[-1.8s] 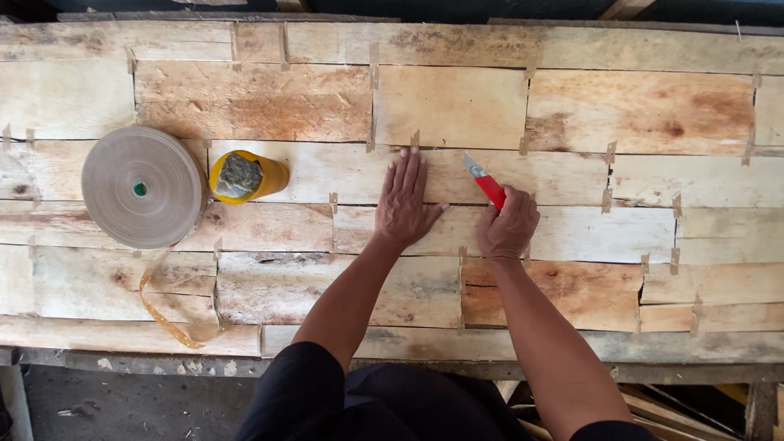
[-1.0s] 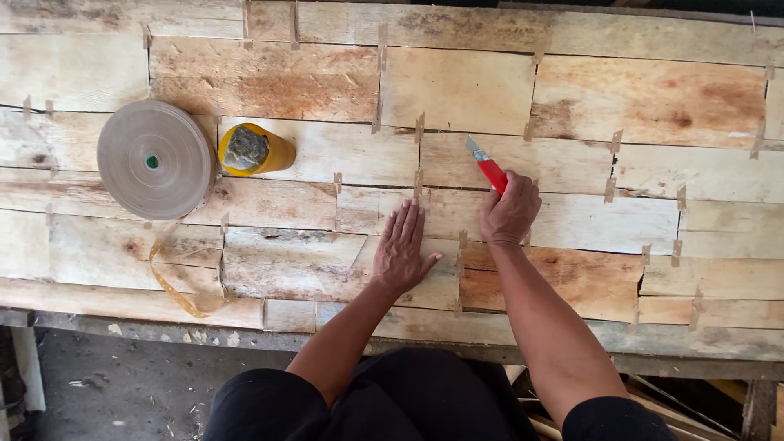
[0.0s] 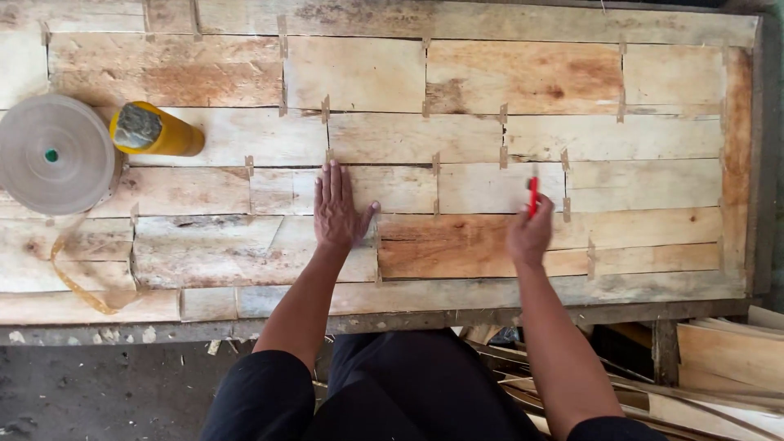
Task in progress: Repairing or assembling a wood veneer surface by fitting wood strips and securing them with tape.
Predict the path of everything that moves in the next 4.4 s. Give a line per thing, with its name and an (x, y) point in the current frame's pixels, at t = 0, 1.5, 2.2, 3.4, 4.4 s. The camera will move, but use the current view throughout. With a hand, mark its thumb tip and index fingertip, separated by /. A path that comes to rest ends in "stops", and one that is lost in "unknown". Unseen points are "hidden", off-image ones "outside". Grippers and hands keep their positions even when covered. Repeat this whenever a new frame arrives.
red utility knife: (534, 194) (602, 210) (604, 209) (607, 217) (606, 217)
left hand: (377, 201)/(340, 165) (484, 228)/(451, 198) (490, 248)/(456, 218) (492, 207)/(466, 162) (492, 151)/(458, 109)
right hand: (526, 205)/(539, 194) (598, 228)/(616, 219) (601, 229)/(619, 218) (602, 236)/(621, 226) (600, 238)/(618, 228)

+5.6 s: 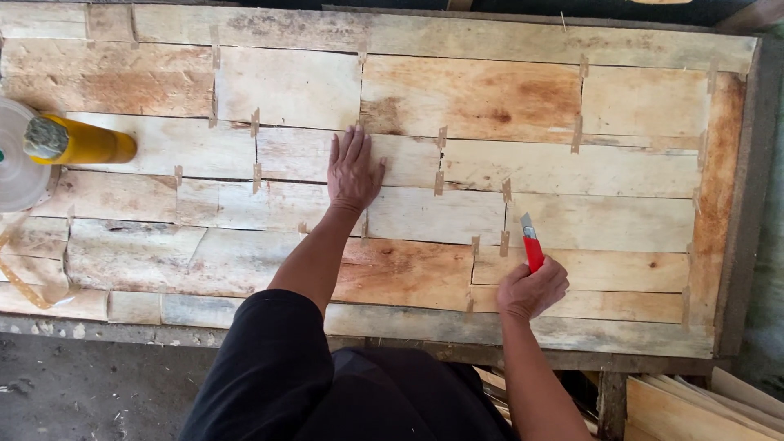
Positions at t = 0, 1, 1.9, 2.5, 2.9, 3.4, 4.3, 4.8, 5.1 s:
left hand: (383, 158)/(366, 133) (409, 85)/(368, 38) (404, 108)/(368, 66) (401, 107)/(369, 70) (460, 185)/(442, 128) (465, 173)/(441, 123) (456, 230)/(440, 181) (467, 243)/(444, 196) (473, 272)/(476, 229)

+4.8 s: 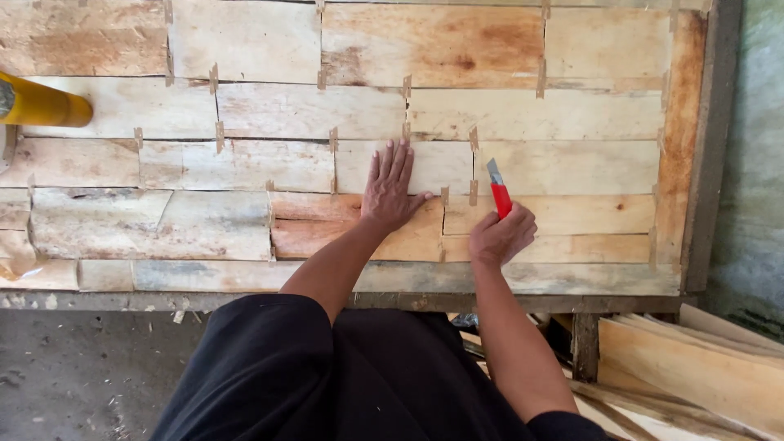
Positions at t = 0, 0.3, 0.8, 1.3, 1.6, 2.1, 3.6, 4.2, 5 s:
red utility knife: (500, 194) (496, 185) (493, 183) (493, 165) (498, 172) (468, 257) (353, 256) (293, 231) (245, 230)
left hand: (434, 194)/(408, 147) (442, 223)/(442, 180) (445, 226)/(442, 180) (406, 268)/(422, 234) (409, 259)/(415, 219) (399, 262)/(411, 225) (354, 263)/(347, 260) (308, 235)/(302, 236) (267, 234)/(262, 237)
right hand: (496, 213)/(511, 201) (493, 207)/(509, 195) (489, 202)/(506, 191) (485, 181)/(496, 175) (481, 184)/(488, 182) (449, 257)/(461, 257) (467, 252)/(500, 225) (472, 251)/(502, 226) (346, 226)/(328, 188)

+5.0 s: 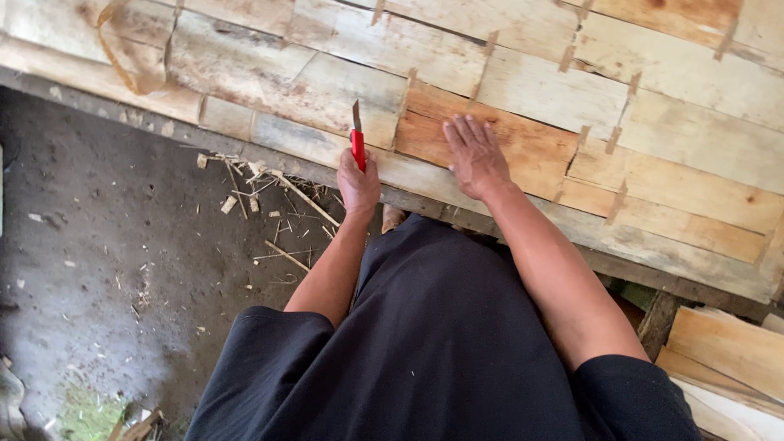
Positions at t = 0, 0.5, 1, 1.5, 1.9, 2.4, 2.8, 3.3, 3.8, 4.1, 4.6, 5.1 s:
red utility knife: (358, 142) (355, 134) (402, 133) (366, 121) (349, 94) (266, 95) stops
short strip of brown paper tape: hidden hidden hidden hidden (205, 107) (202, 91) (188, 85) (189, 82) (218, 65) (223, 57) (225, 17) outside
left hand: (370, 156)/(365, 157) (368, 147)/(373, 158) (409, 149)/(416, 142) (230, 141)/(231, 136) (205, 112)/(209, 116) (200, 95)/(189, 88) (191, 88)/(171, 76) (199, 82)/(193, 77) (215, 59)/(234, 72) (237, 61)/(248, 66) (215, 19)/(227, 21) outside
right hand: (451, 166)/(446, 122) (440, 152)/(439, 123) (413, 159)/(409, 152) (384, 129)/(386, 120) (373, 108)/(375, 96) (205, 88)/(187, 72) (189, 79)/(192, 78) (162, 66)/(168, 66) (209, 65)/(218, 55) (213, 62)/(209, 49) (230, 11)/outside outside

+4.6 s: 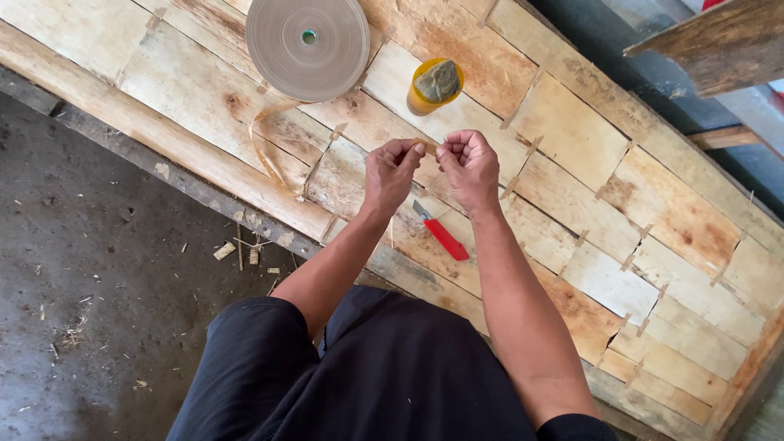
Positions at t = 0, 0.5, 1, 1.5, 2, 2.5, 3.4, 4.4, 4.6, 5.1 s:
short strip of brown paper tape: (429, 147) (445, 91) (445, 88) (441, 87) (455, 96) (451, 98) (443, 84) (441, 83) stops
left hand: (421, 146)/(423, 146) (435, 96)/(399, 72) (443, 79)/(414, 70) (443, 92)/(409, 65) (440, 78)/(414, 71) (439, 92)/(434, 88) (432, 85)/(428, 90) (429, 87)/(425, 92) (432, 84)/(428, 89) (426, 84)/(420, 89)
right hand: (439, 148)/(446, 139) (453, 89)/(470, 88) (451, 87)/(471, 84) (450, 89)/(472, 83) (466, 105)/(488, 98) (463, 99)/(486, 85) (451, 86)/(480, 74) (486, 76)/(457, 79) (467, 73)/(457, 75) (475, 77)/(456, 81)

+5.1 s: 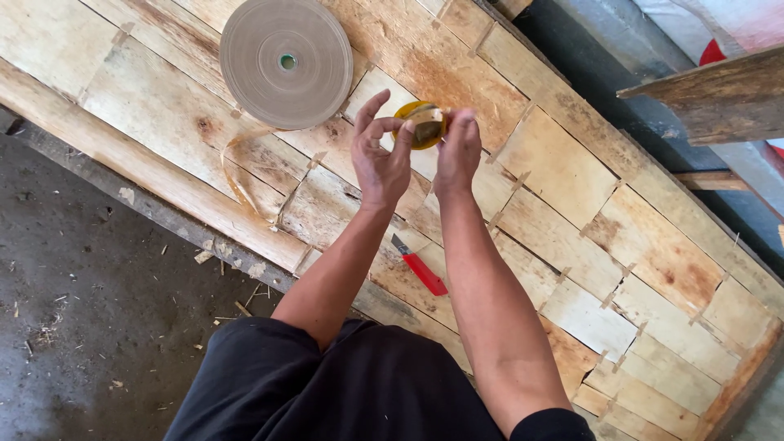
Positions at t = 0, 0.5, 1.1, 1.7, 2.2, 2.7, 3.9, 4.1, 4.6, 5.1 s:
short strip of brown paper tape: (424, 116) (430, 129) (518, 255) (537, 315) (485, 300) (475, 298) (471, 295) stops
left hand: (412, 124)/(406, 129) (415, 135)/(409, 138) (510, 257)/(503, 256) (459, 307)/(470, 300) (449, 316)/(459, 300) (445, 314)/(458, 296) (446, 322)/(460, 309) (447, 323)/(461, 310) (448, 321)/(462, 309) (446, 318)/(461, 302)
right hand: (465, 112)/(447, 112) (470, 119)/(468, 122) (527, 252)/(528, 251) (543, 310)/(545, 312) (487, 302)/(489, 303) (479, 296)/(480, 298) (482, 294)/(480, 296) (478, 295)/(472, 298) stops

